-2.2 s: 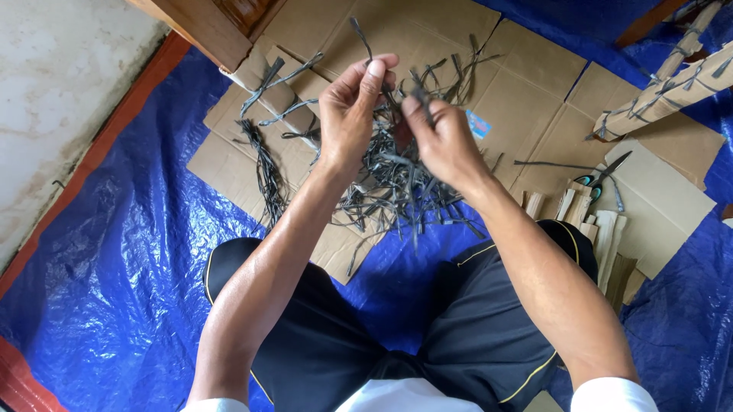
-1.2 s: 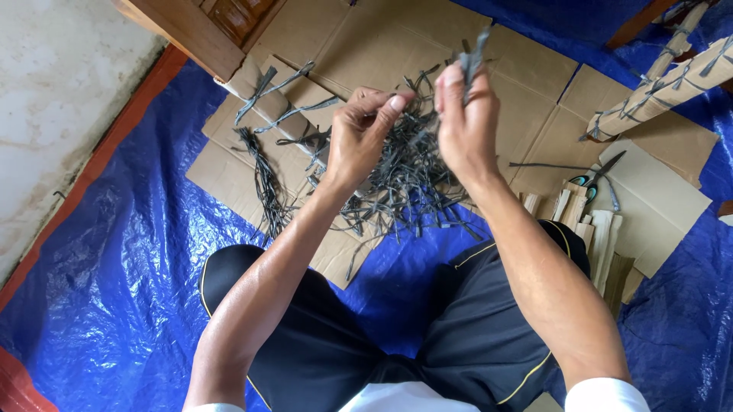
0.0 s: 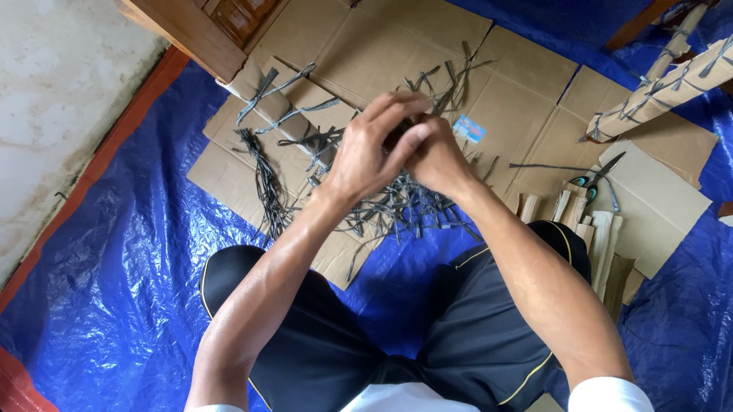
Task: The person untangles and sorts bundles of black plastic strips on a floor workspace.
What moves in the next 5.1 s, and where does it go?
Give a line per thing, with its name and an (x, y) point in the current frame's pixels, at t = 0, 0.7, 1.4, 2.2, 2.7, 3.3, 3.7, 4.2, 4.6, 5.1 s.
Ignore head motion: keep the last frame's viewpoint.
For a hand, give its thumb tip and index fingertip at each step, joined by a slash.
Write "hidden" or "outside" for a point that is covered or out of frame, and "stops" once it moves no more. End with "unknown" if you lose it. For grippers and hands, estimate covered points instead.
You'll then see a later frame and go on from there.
bundle of black plastic strips: (407, 126) (413, 129) (422, 118) (509, 102) (512, 91) (450, 107) (446, 92) (446, 92) (422, 104) (431, 103)
small handful of black plastic strips: hidden hidden hidden (398, 164) (418, 106) (411, 110) (412, 108) (402, 114) (380, 108) (365, 100)
left hand: (423, 128)/(424, 99) (411, 120)/(417, 99) (396, 117)/(404, 100) (421, 163)/(412, 152) (425, 105)/(414, 87) (408, 125)/(412, 103) (402, 128)/(408, 120) (406, 124)/(404, 113) (376, 89)/(402, 88) (374, 84)/(392, 92)
right hand: (399, 145)/(391, 137) (396, 139)/(394, 139) (416, 130)/(417, 143) (493, 89)/(496, 115) (493, 76)/(487, 104) (456, 72)/(419, 77) (428, 116)/(415, 69) (428, 92)/(419, 94) (406, 112)/(398, 108) (408, 112)/(393, 114)

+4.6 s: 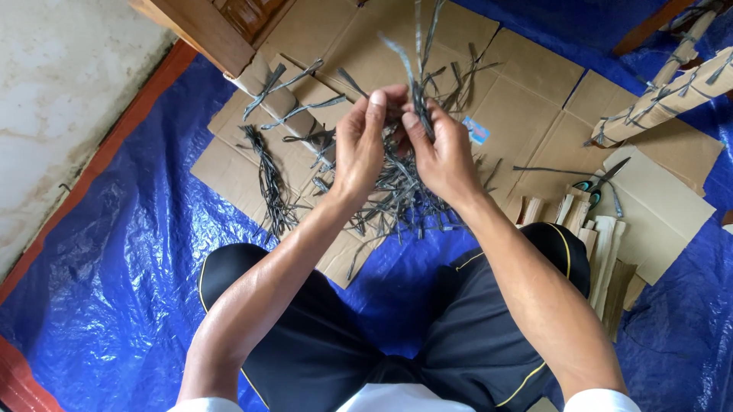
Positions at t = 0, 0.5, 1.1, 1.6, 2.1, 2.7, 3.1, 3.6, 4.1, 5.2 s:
bundle of black plastic strips: (421, 109) (430, 108) (427, 113) (412, 122) (411, 126) (470, 101) (434, 117) (438, 109) (460, 100) (454, 103)
small handful of black plastic strips: (380, 112) (366, 103) (372, 110) (346, 87) (385, 122) (382, 98) (385, 118) (391, 125) (385, 116) (408, 114)
left hand: (377, 94)/(403, 93) (375, 88)/(393, 96) (398, 105)/(397, 100) (367, 77)/(368, 66) (385, 93)/(394, 119) (393, 96)/(393, 112) (408, 132)/(398, 129) (418, 135)/(405, 130) (412, 121)/(399, 127) (418, 132)/(416, 143)
right hand: (406, 116)/(397, 112) (407, 117)/(392, 118) (411, 116)/(395, 115) (402, 137)/(391, 137) (401, 136)/(387, 127) (433, 108)/(430, 109) (399, 120)/(416, 119) (420, 105)/(412, 113) (448, 97)/(435, 115) (422, 106)/(424, 116)

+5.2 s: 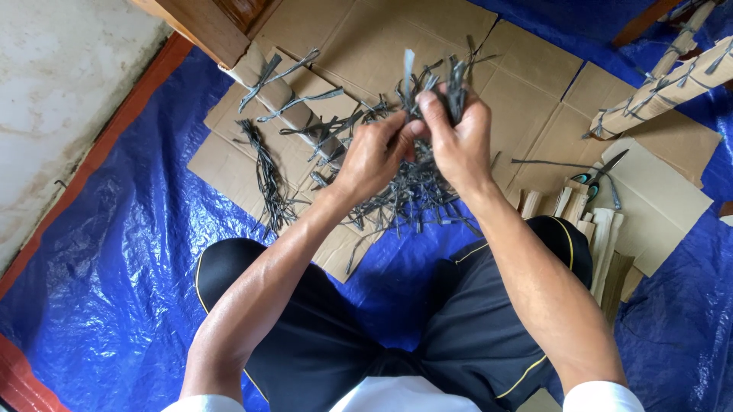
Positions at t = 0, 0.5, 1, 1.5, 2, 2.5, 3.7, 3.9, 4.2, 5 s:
bundle of black plastic strips: (456, 94) (448, 95) (439, 93) (492, 121) (540, 125) (539, 119) (483, 141) (476, 136) (487, 119) (448, 136)
tangled handful of black plastic strips: hidden hidden hidden hidden hidden (397, 176) (391, 101) (402, 108) (426, 140) (417, 111)
left hand: (419, 124)/(417, 135) (422, 133)/(421, 149) (429, 142)/(423, 148) (431, 182)/(423, 184) (399, 192)/(390, 176) (405, 182)/(400, 173) (398, 94)/(392, 57) (407, 110)/(407, 81) (418, 160)/(428, 147) (428, 106)/(442, 124)
right hand: (423, 97)/(425, 108) (432, 96)/(424, 111) (423, 104)/(424, 123) (511, 76)/(489, 104) (560, 64)/(549, 111) (545, 77)/(526, 99) (466, 107)/(443, 122) (476, 91)/(436, 103) (485, 82)/(450, 91) (420, 153)/(416, 150)

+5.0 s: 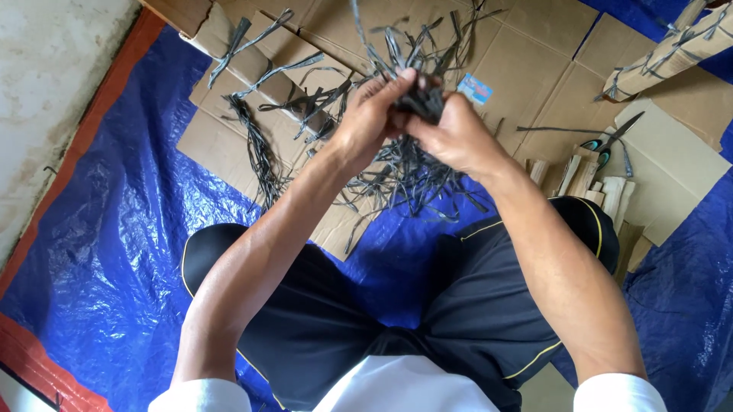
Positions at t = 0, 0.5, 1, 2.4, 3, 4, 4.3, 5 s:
bundle of black plastic strips: (428, 105) (472, 81) (462, 83) (544, 37) (493, 49) (491, 50) (480, 49) (462, 50)
tangled handful of black plastic strips: (395, 80) (385, 86) (390, 84) (367, 56) (365, 63) (359, 70) (362, 70) (386, 69)
left hand: (406, 74)/(423, 92) (384, 61)/(405, 62) (408, 81)/(416, 90) (394, 50)/(405, 52) (393, 51)/(405, 53) (377, 62)/(402, 78) (379, 60)/(404, 80) (397, 73)/(416, 98)
right hand: (400, 125)/(396, 122) (435, 67)/(431, 71) (415, 81)/(417, 69) (549, 1)/(527, 12) (472, 24)/(469, 67) (477, 27)/(456, 60) (462, 35)/(445, 49) (430, 46)/(414, 61)

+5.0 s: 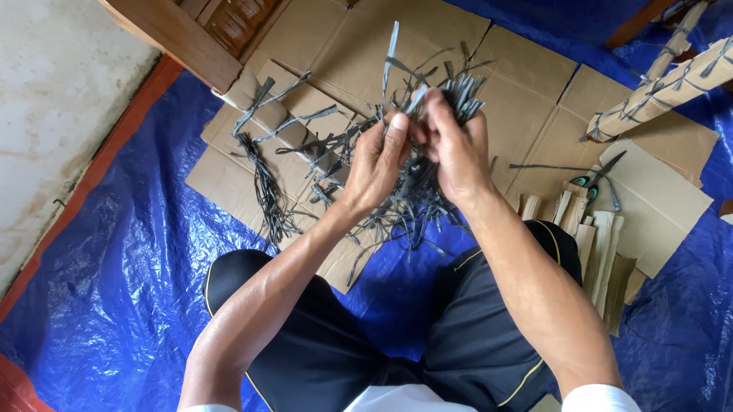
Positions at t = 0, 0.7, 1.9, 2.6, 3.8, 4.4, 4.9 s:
bundle of black plastic strips: (460, 101) (456, 107) (464, 119) (447, 119) (457, 109) (445, 124) (458, 113)
tangled handful of black plastic strips: (392, 114) (386, 113) (347, 109) (372, 118) (362, 108) (388, 115) (391, 117)
left hand: (402, 119)/(418, 141) (392, 113)/(412, 133) (373, 96)/(383, 92) (413, 125)/(393, 112) (373, 99)/(396, 107) (404, 120)/(415, 119) (407, 123)/(417, 129)
right hand: (432, 97)/(417, 108) (425, 102)/(412, 115) (446, 103)/(420, 108) (414, 116)/(410, 118) (443, 99)/(427, 107) (409, 116)/(402, 111) (441, 104)/(423, 122)

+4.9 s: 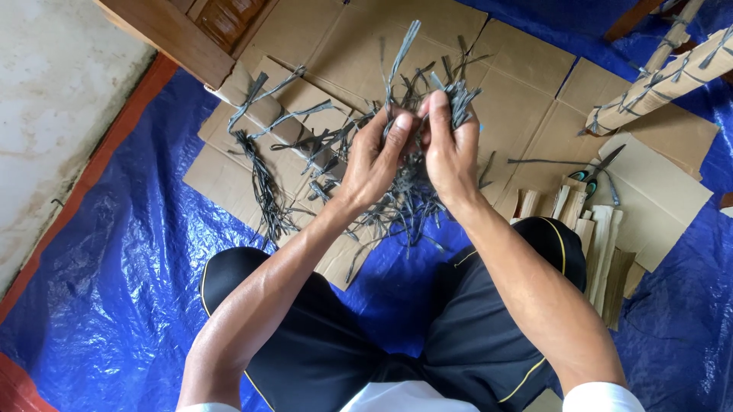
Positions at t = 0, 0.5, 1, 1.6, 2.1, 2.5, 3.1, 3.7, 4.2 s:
bundle of black plastic strips: (457, 108) (490, 107) (436, 115) (487, 99) (475, 101) (445, 111) (441, 111) (406, 143) (404, 146)
tangled handful of black plastic strips: (389, 112) (353, 102) (379, 108) (388, 99) (408, 104) (408, 102) hidden hidden hidden
left hand: (405, 118)/(416, 125) (368, 100)/(384, 113) (389, 110)/(403, 122) (384, 106)/(401, 122) (401, 115)/(414, 133) (401, 115)/(410, 129) (412, 132)/(406, 127) (436, 146)/(429, 111) (407, 115)/(417, 105)
right hand: (440, 98)/(422, 117) (484, 87)/(462, 99) (405, 112)/(400, 105) (476, 82)/(453, 100) (449, 83)/(432, 95) (419, 98)/(409, 106) (425, 102)/(415, 126) (386, 164)/(384, 155) (392, 157)/(387, 153)

